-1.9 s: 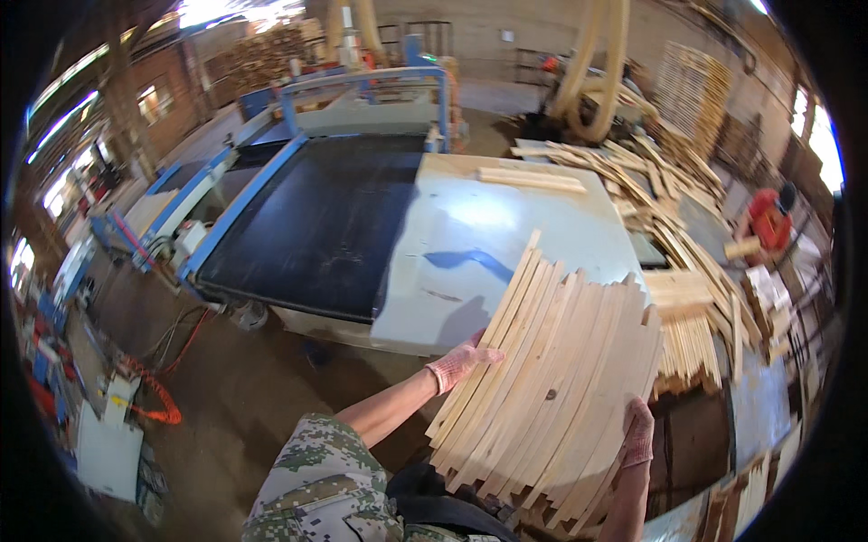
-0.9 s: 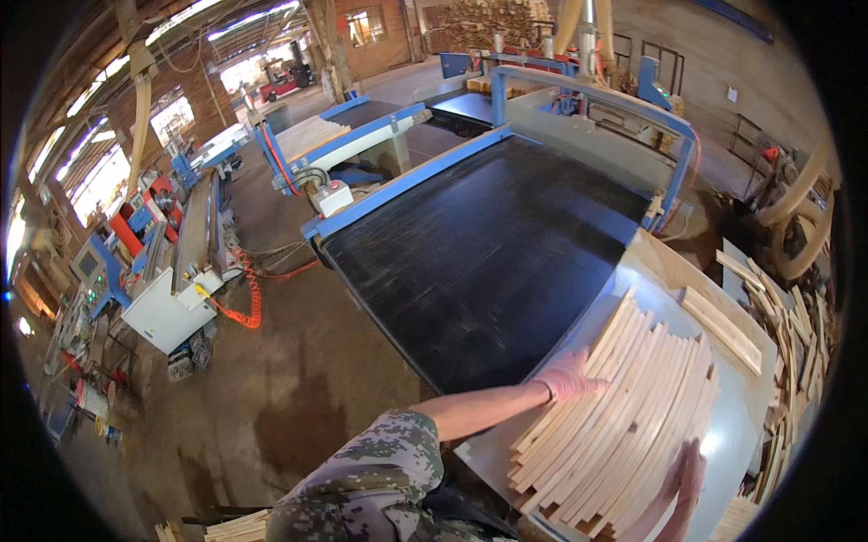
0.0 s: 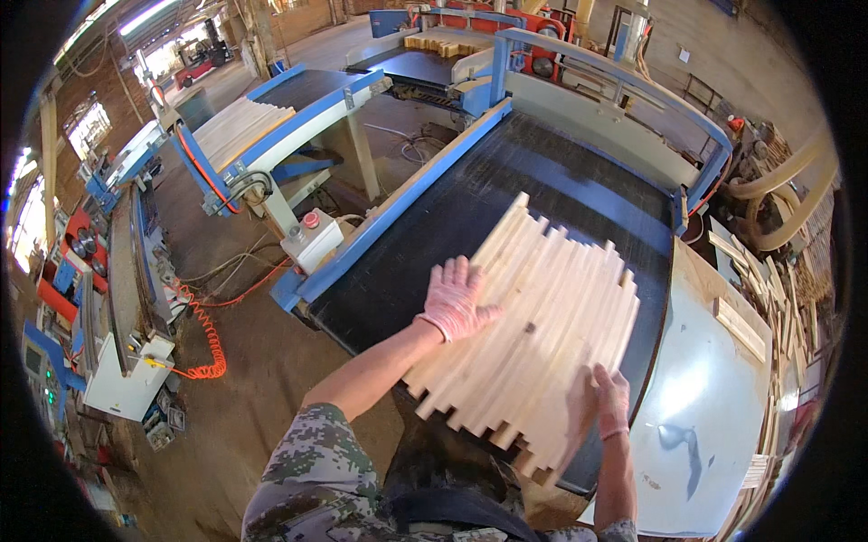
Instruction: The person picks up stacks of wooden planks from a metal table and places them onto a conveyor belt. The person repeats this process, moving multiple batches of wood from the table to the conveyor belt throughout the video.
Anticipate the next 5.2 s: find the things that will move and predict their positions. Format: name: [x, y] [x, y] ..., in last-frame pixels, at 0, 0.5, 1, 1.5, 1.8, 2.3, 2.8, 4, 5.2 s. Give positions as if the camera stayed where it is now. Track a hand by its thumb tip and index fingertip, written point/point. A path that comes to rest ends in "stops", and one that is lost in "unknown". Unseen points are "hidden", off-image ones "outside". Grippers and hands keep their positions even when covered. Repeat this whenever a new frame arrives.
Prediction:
bundle of pale wooden planks: [529, 332] [460, 268] [474, 277] [576, 373] stops
left hand: [498, 308]/[474, 262] [422, 245]/[398, 214] [453, 245]/[445, 228] outside/[549, 535] [508, 506]/[496, 498] [577, 526]/[564, 528] outside/[609, 539] unknown
right hand: [601, 365]/[597, 367] [519, 301]/[514, 304] [475, 461]/[468, 453] outside outside outside outside unknown

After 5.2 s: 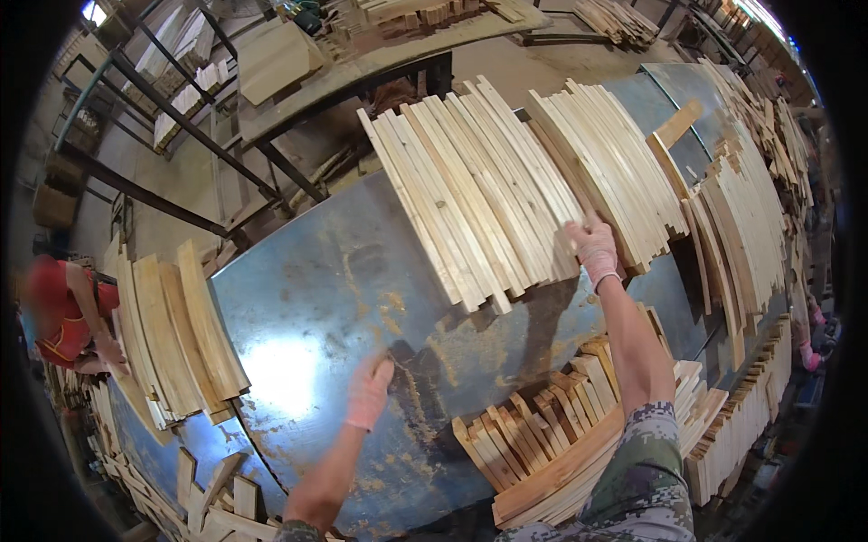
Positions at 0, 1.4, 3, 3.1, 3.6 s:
bundle of pale wooden planks: [475, 190] [404, 266] hidden hidden hidden
left hand: [390, 365]/[386, 353] [337, 290]/[331, 261] unknown
right hand: [567, 224]/[581, 218] [478, 265]/[477, 273] unknown

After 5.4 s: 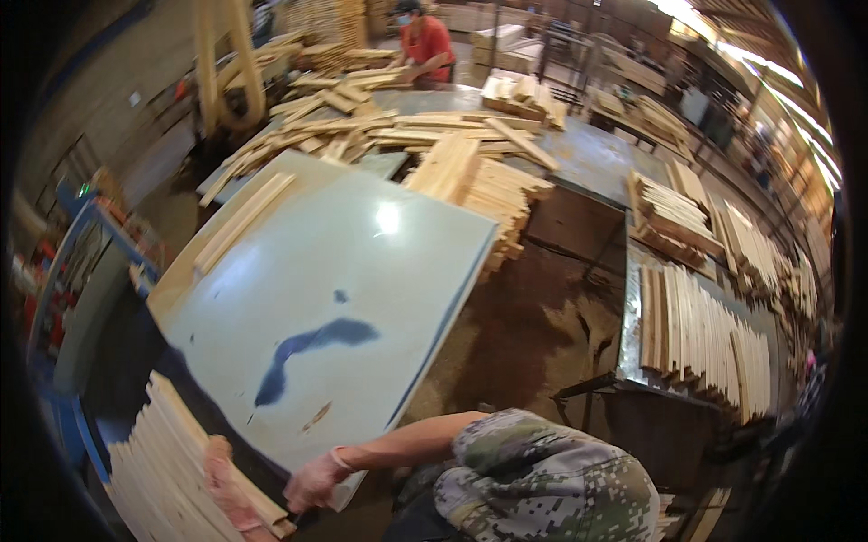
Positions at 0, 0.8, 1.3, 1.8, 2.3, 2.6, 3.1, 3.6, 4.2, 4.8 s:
bundle of pale wooden planks: [183, 472] hidden hidden hidden hidden hidden hidden hidden hidden [199, 495]
bundle of pale wooden planks: [685, 332] [685, 332] [685, 332] [685, 332] [689, 323] [682, 320] [663, 312] [662, 311] [647, 339] [576, 284]
left hand: [215, 463]/[211, 448] [543, 321]/[540, 319] [584, 294]/[580, 294] [620, 318]/[616, 322] [635, 318]/[632, 327] [630, 319]/[625, 324] [607, 287]/[603, 280] [637, 284]/[622, 287] [623, 321]/[614, 328] [529, 300]/[505, 291]
right hand: [312, 512]/[305, 507] [570, 365]/[564, 374] [584, 431]/[578, 437] [666, 401]/[663, 406] [707, 391]/[703, 398] [697, 391]/[690, 402] [691, 359]/[691, 362] [688, 344]/[680, 344] [681, 369]/[669, 370] [648, 261]/[632, 262]

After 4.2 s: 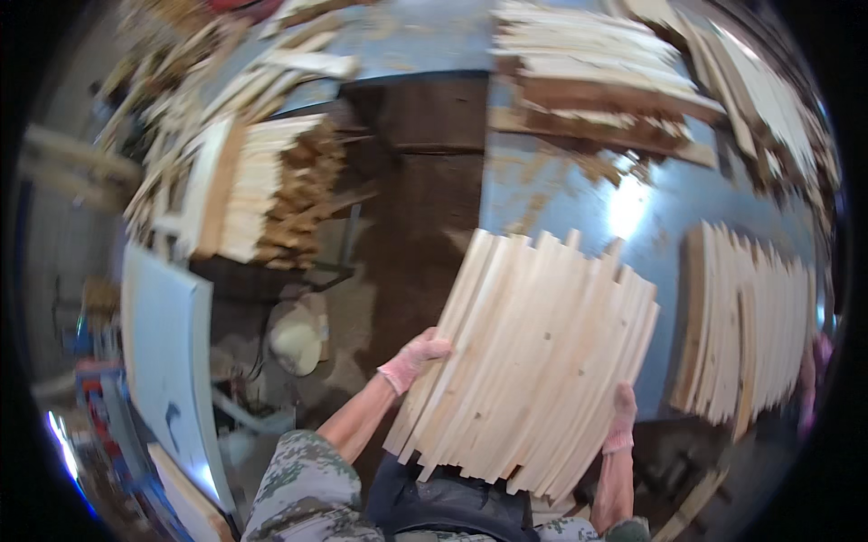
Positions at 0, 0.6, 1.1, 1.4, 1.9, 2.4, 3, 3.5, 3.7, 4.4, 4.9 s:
bundle of pale wooden planks: [529, 359] [265, 364] [205, 423] [187, 422] [168, 407] [173, 393] [175, 387] [143, 418] stops
small bunch of wooden planks: hidden hidden hidden hidden hidden [173, 460] [173, 457] [183, 479] [183, 484] [127, 460] [127, 460]
left hand: [449, 348]/[462, 338] [194, 416]/[207, 383] [182, 463]/[190, 452] [163, 459]/[174, 452] [161, 442]/[174, 450] [173, 471]/[184, 466] [174, 464]/[161, 467] [181, 485]/[170, 489] [178, 485]/[169, 487] outside outside
right hand: [624, 384]/[607, 375] [357, 326]/[352, 307] [184, 341]/[186, 341] [167, 343]/[170, 345] [138, 337]/[156, 335] [143, 334]/[155, 335] [145, 326]/[156, 325] [126, 398]/[114, 378] [158, 456]/[140, 437] [182, 459]/[170, 445] [187, 460]/[169, 446]

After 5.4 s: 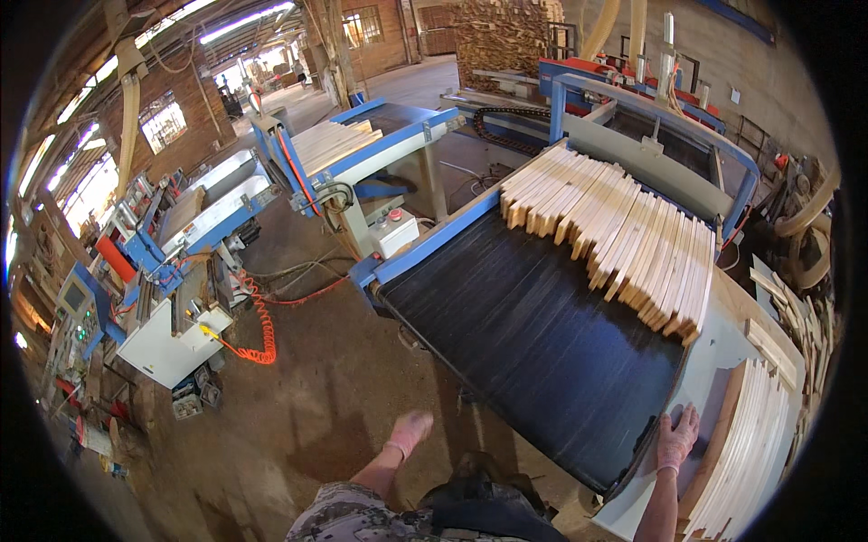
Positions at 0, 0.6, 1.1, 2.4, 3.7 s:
left hand: [431, 420]/[430, 426] [424, 470]/[424, 479] [438, 468]/[438, 474] [444, 460]/[442, 459] [681, 492]/[682, 450]
right hand: [668, 422]/[694, 405] [664, 421]/[690, 408] [665, 420]/[689, 408] [694, 412]/[713, 392] [756, 462]/[744, 480]

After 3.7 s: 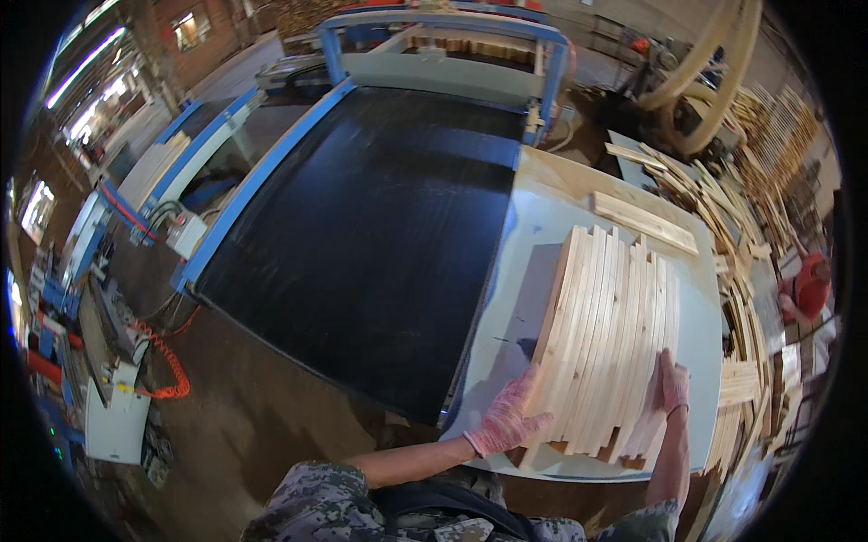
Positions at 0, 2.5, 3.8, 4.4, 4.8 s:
left hand: [546, 414]/[529, 365] [496, 538]/[502, 528] [680, 519]/[678, 509] [717, 502]/[712, 495] [722, 501]/[718, 494]
right hand: [667, 352]/[663, 371] [408, 538]/[400, 535] outside [670, 538]/[670, 539] [700, 517]/[698, 517]

